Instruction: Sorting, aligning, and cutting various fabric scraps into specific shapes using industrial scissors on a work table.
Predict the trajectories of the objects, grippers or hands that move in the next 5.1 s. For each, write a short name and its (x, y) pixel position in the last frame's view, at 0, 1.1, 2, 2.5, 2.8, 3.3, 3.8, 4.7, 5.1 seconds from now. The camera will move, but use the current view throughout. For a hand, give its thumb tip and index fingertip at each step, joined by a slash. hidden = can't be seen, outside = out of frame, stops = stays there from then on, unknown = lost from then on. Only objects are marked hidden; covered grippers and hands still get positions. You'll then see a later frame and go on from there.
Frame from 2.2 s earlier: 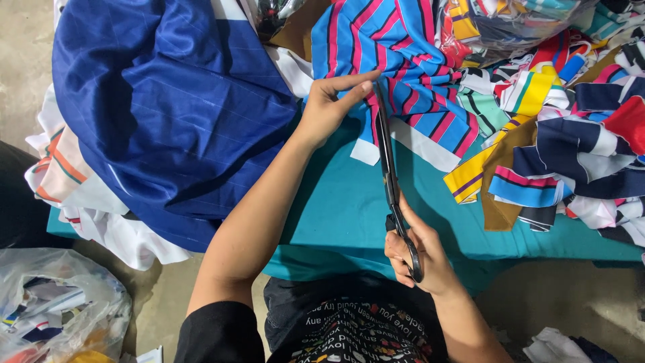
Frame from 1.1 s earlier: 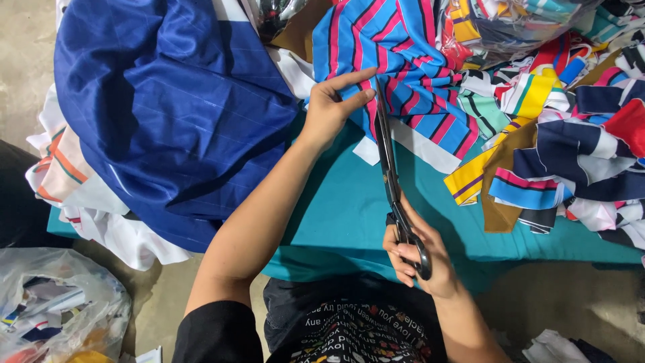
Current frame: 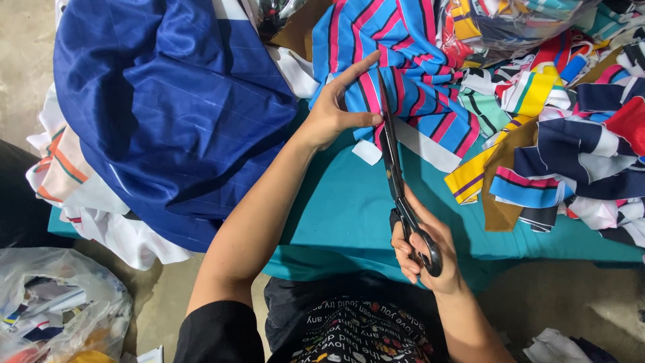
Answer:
left hand: (382, 119)/(379, 55) (379, 120)/(377, 56) (373, 88)/(382, 70) (375, 95)/(379, 69) (374, 100)/(374, 65) (381, 116)/(381, 64) (380, 119)/(382, 65) (378, 114)/(382, 65) (377, 94)/(380, 69)
right hand: (412, 236)/(401, 184) (408, 237)/(402, 186) (409, 234)/(406, 185) (409, 237)/(404, 188) (409, 237)/(403, 189) (410, 239)/(403, 186) (413, 241)/(403, 185) (394, 239)/(401, 187) (409, 236)/(402, 185)

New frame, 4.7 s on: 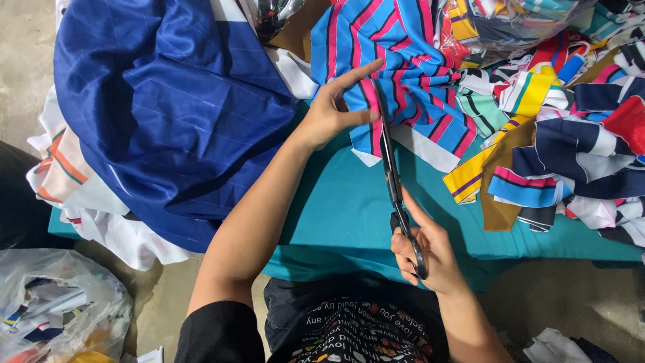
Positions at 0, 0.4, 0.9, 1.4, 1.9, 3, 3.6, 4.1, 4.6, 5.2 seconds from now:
left hand: (376, 115)/(380, 66) (375, 95)/(377, 69) (373, 107)/(373, 60) (376, 117)/(373, 58) (376, 118)/(374, 61) (373, 103)/(373, 65) (376, 113)/(376, 62) (379, 121)/(379, 64) (372, 95)/(375, 67) (373, 104)/(373, 66)
right hand: (392, 238)/(400, 186) (406, 235)/(400, 184) (410, 237)/(397, 184) (412, 238)/(399, 183) (409, 232)/(397, 185) (410, 231)/(400, 186) (406, 234)/(399, 186) stops

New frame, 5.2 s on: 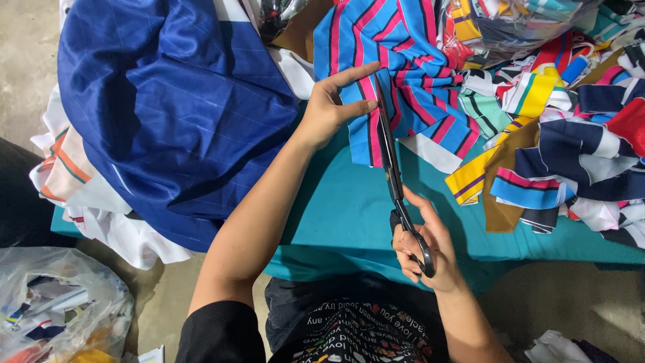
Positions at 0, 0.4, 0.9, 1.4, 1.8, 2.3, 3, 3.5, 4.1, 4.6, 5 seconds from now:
left hand: (376, 104)/(376, 66) (379, 115)/(380, 66) (381, 124)/(383, 63) (368, 84)/(376, 70) (374, 100)/(373, 64) (377, 112)/(378, 63) (381, 113)/(385, 66) (375, 110)/(375, 60) (380, 120)/(381, 63) (366, 84)/(374, 65) (374, 102)/(373, 63)

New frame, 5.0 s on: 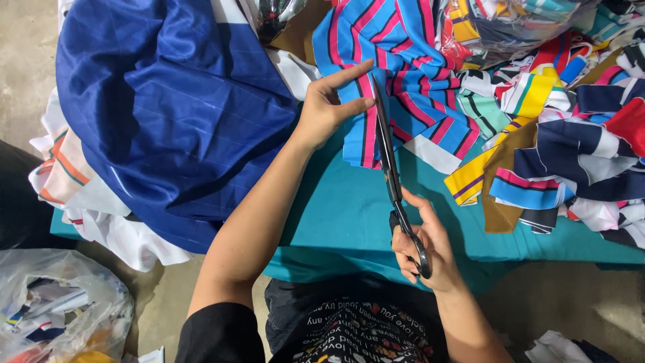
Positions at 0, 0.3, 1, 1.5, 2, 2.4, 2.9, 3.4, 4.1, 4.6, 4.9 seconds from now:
left hand: (373, 103)/(371, 64) (378, 114)/(378, 63) (379, 118)/(380, 64) (373, 101)/(377, 68) (378, 117)/(379, 63) (378, 120)/(380, 65) (370, 96)/(374, 65) (376, 110)/(378, 65) (381, 119)/(377, 60) (380, 119)/(375, 59) (371, 95)/(373, 60)

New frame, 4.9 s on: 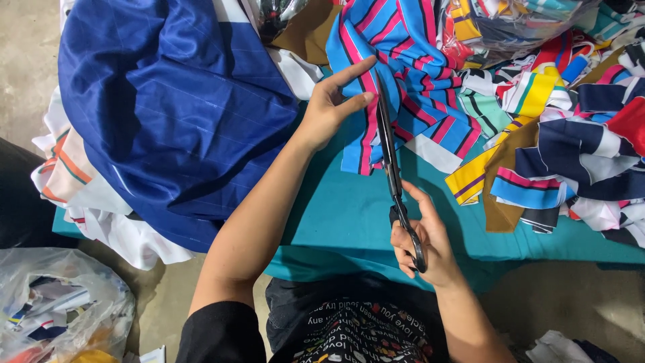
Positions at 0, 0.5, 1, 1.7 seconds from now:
left hand: (371, 95)/(373, 60) (376, 110)/(376, 60) (379, 120)/(377, 60) (369, 94)/(371, 61)

